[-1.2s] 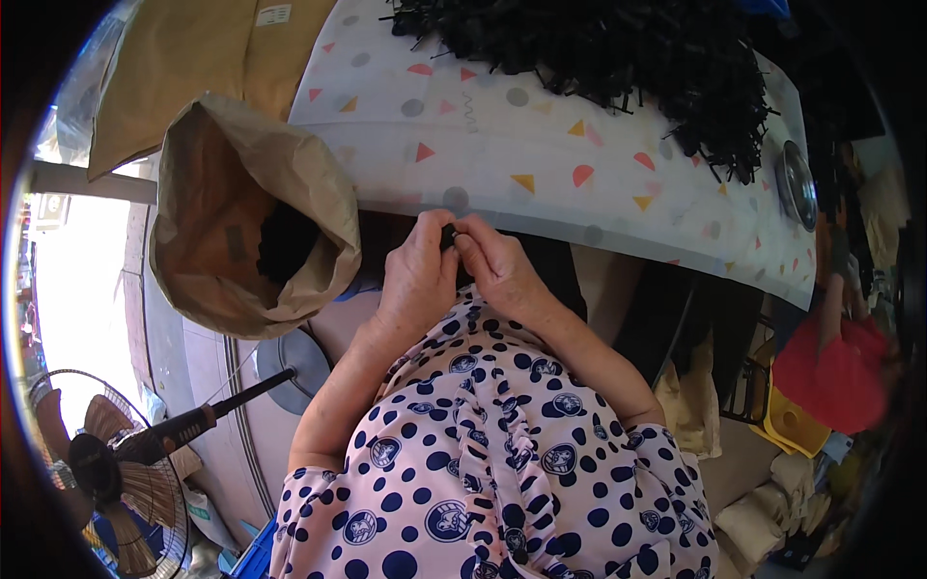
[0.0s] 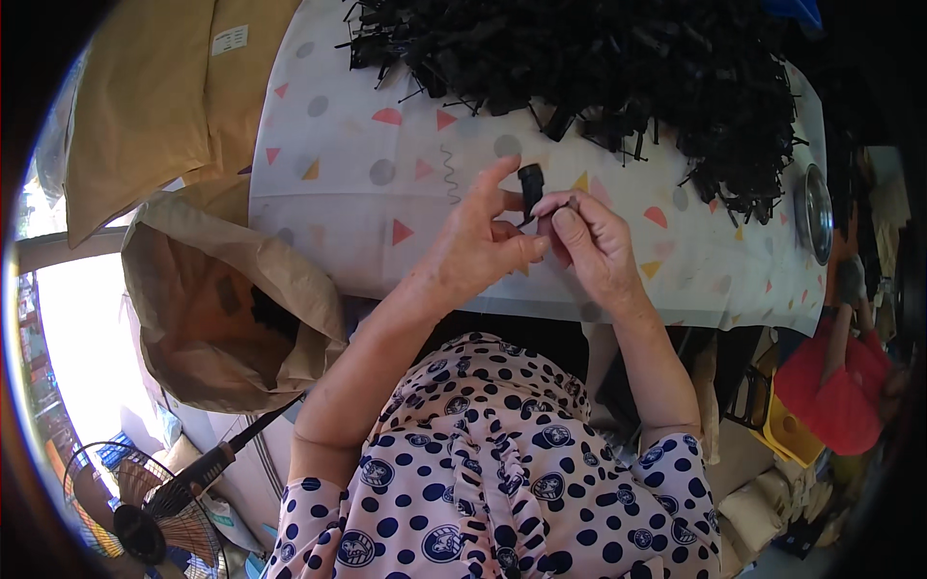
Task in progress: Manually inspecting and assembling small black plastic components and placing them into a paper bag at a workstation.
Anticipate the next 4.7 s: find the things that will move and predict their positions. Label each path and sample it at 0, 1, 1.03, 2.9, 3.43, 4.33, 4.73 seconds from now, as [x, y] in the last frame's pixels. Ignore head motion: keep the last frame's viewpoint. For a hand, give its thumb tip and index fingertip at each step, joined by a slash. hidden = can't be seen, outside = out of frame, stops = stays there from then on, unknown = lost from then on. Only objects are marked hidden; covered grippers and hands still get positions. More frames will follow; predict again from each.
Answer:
small black plastic component: [530, 188] [498, 222] [499, 221] [506, 213] [329, 278] hidden hidden
left hand: [536, 244]/[520, 170] [498, 235]/[501, 205] [498, 231]/[501, 202] [503, 228]/[513, 189] [322, 298]/[327, 260] [520, 244]/[525, 179] [504, 231]/[522, 184]
right hand: [558, 209]/[540, 214] [513, 223]/[504, 229] [511, 222]/[503, 227] [523, 214]/[500, 194] [561, 200]/[557, 165] [543, 230]/[533, 231] [522, 213]/[523, 217]

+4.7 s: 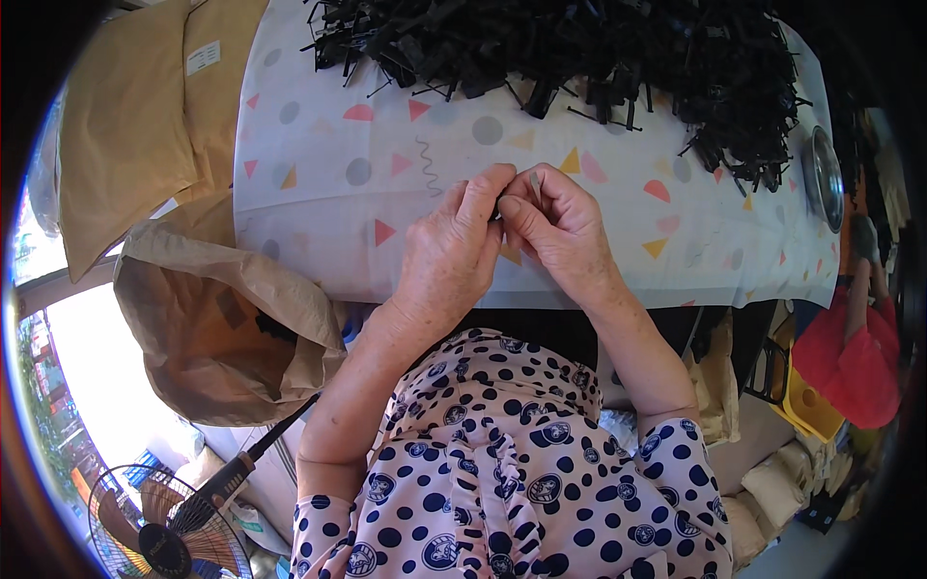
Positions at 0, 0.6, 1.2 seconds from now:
small black plastic component: [497, 208] [478, 201] [428, 168]
left hand: [488, 219]/[500, 166] [488, 220]/[481, 188] [446, 173]/[440, 142]
right hand: [503, 198]/[506, 202] [497, 205]/[490, 211] [501, 189]/[484, 180]

